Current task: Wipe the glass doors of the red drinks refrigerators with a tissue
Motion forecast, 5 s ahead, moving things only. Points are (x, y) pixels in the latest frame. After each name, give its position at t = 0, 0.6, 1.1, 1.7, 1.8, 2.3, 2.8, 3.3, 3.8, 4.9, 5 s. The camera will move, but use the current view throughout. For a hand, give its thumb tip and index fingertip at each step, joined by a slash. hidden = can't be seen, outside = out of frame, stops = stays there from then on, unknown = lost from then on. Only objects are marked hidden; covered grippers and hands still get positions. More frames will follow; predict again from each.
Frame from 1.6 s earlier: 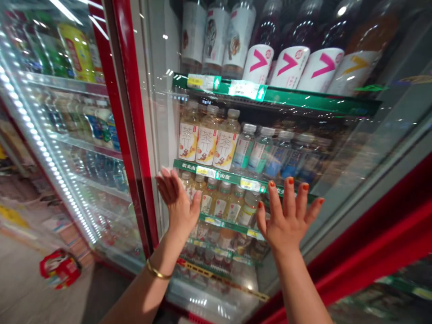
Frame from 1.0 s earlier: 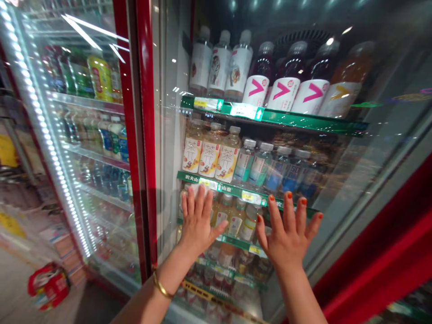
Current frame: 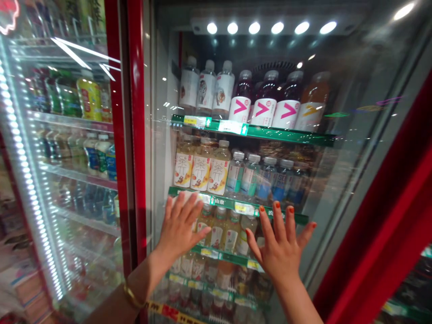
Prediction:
white tissue: (191, 199) (178, 172) (174, 168) (202, 173) (218, 203) (216, 218) (225, 227) (233, 250) (236, 257) (233, 250) (208, 218)
left hand: (209, 221)/(203, 199) (199, 198)/(186, 175) (195, 193)/(179, 170) (222, 200)/(211, 173) (234, 226)/(232, 200) (234, 238)/(237, 217) (237, 245)/(243, 227) (248, 271)/(259, 252) (250, 275)/(256, 257) (249, 274)/(249, 247) (227, 239)/(224, 216)
right hand: (247, 227)/(261, 209) (246, 227)/(262, 209) (246, 227)/(262, 209) (246, 227)/(262, 208) (246, 226)/(263, 209) (247, 227)/(263, 209) (263, 234)/(271, 214) (269, 245)/(279, 225) (267, 249)/(273, 231) (267, 252)/(282, 237) (266, 257)/(279, 243)

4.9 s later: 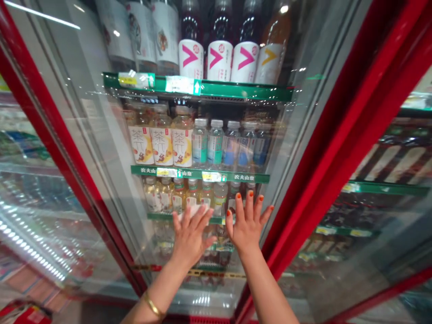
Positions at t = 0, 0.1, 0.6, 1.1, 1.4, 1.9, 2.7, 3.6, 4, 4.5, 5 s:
white tissue: (196, 213) (166, 189) (185, 187) (184, 206) (185, 185) (148, 207) (129, 197) (111, 180) (132, 193) (140, 185) (150, 176)
left hand: (212, 229)/(209, 208) (190, 205)/(181, 185) (197, 201)/(210, 187) (189, 218)/(200, 206) (198, 203)/(194, 183) (178, 213)/(155, 197) (152, 206)/(110, 201) (136, 190)/(106, 175) (148, 202)/(127, 186) (147, 200)/(125, 182) (181, 194)/(162, 174)
right hand: (229, 209)/(236, 195) (228, 214)/(235, 201) (232, 221)/(244, 207) (234, 225)/(245, 213) (222, 212)/(231, 196) (191, 212)/(182, 198) (190, 214)/(182, 200) (189, 213)/(182, 199) (187, 213)/(181, 199) (199, 218)/(194, 204) (225, 216)/(225, 203)

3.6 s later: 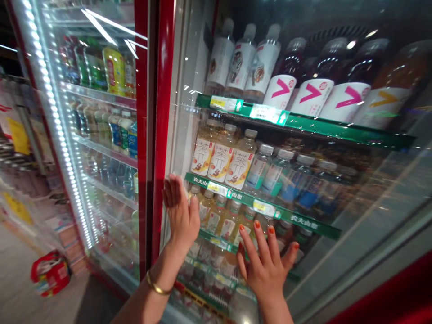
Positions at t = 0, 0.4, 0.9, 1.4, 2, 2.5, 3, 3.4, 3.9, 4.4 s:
white tissue: (180, 187) (191, 204) (203, 200) (216, 195) (245, 189) (246, 198) (217, 210) (207, 218) (195, 230) (209, 208)
left hand: (195, 202)/(180, 182) (200, 217)/(192, 197) (199, 214)/(191, 193) (236, 220)/(232, 198) (262, 216)/(263, 189) (257, 227)/(262, 202) (233, 236)/(225, 212) (197, 237)/(184, 221) (200, 229)/(185, 211) (220, 223)/(206, 201)
right hand: (239, 245)/(241, 229) (239, 245)/(241, 229) (253, 258)/(262, 244) (277, 264)/(290, 253) (282, 269)/(295, 256) (280, 271)/(293, 255) (283, 273)/(292, 255) (282, 273)/(292, 257) (281, 273)/(292, 256) (274, 265)/(283, 252)

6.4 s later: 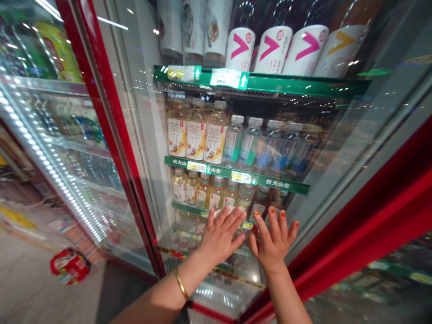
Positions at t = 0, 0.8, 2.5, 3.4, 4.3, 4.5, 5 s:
white tissue: (229, 215) (244, 191) (176, 176) (168, 168) (181, 165) (233, 142) (275, 159)
left hand: (243, 233)/(244, 212) (255, 214)/(267, 195) (195, 188)/(183, 171) (190, 177)/(175, 156) (203, 179)/(193, 152) (243, 174)/(245, 142) (274, 192)/(298, 166)
right hand: (254, 230)/(257, 216) (266, 234)/(276, 221) (267, 228)/(276, 219) (270, 227)/(269, 217) (269, 203)/(286, 188) (272, 207)/(286, 191) (278, 231)/(300, 223)

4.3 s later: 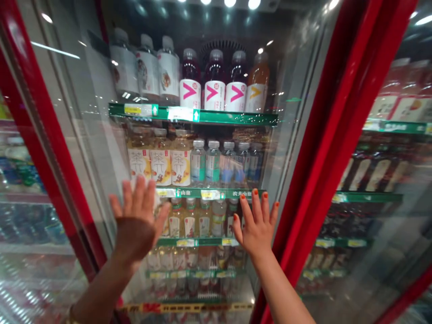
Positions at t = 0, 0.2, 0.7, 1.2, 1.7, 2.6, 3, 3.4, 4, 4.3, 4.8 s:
white tissue: (145, 194) (195, 165) (231, 175) (231, 180) (151, 204) (175, 201) (258, 228) (250, 236) (196, 235) (200, 235) (207, 235)
left hand: (172, 204)/(158, 180) (209, 192)/(204, 165) (236, 203)/(247, 179) (240, 208)/(250, 187) (169, 214)/(149, 196) (158, 241)/(154, 200) (163, 222)/(152, 203) (174, 224)/(170, 207) (153, 220)/(144, 201) unknown
right hand: (236, 214)/(243, 197) (239, 216)/(244, 201) (248, 239)/(259, 225) (253, 250)/(267, 234) (252, 247)/(257, 228) (166, 235)/(174, 206) (233, 227)/(259, 220) (229, 242)/(252, 239) (182, 244)/(200, 233) (217, 251)/(242, 253) (208, 252)/(230, 249)

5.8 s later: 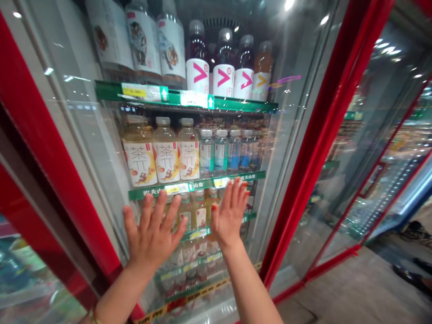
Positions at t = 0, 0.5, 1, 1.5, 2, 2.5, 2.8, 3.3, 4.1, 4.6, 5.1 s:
white tissue: hidden hidden hidden hidden hidden hidden hidden hidden (237, 153) (216, 170) hidden
left hand: (184, 216)/(182, 199) (183, 216)/(180, 199) (181, 204)/(176, 185) (171, 217)/(165, 199) (162, 238)/(145, 218) (160, 239)/(138, 222) (155, 242)/(129, 232) (164, 228)/(150, 216) (190, 197)/(184, 176) (189, 198)/(182, 175) (202, 195)/(202, 174)
right hand: (219, 208)/(233, 190) (212, 205)/(218, 182) (218, 199)/(223, 173) (208, 198)/(204, 174) (196, 171)/(189, 140) (187, 141)/(171, 98) (149, 203)/(111, 184) (173, 204)/(144, 189) (223, 179)/(232, 153) (212, 188)/(212, 163) (223, 204)/(232, 180)

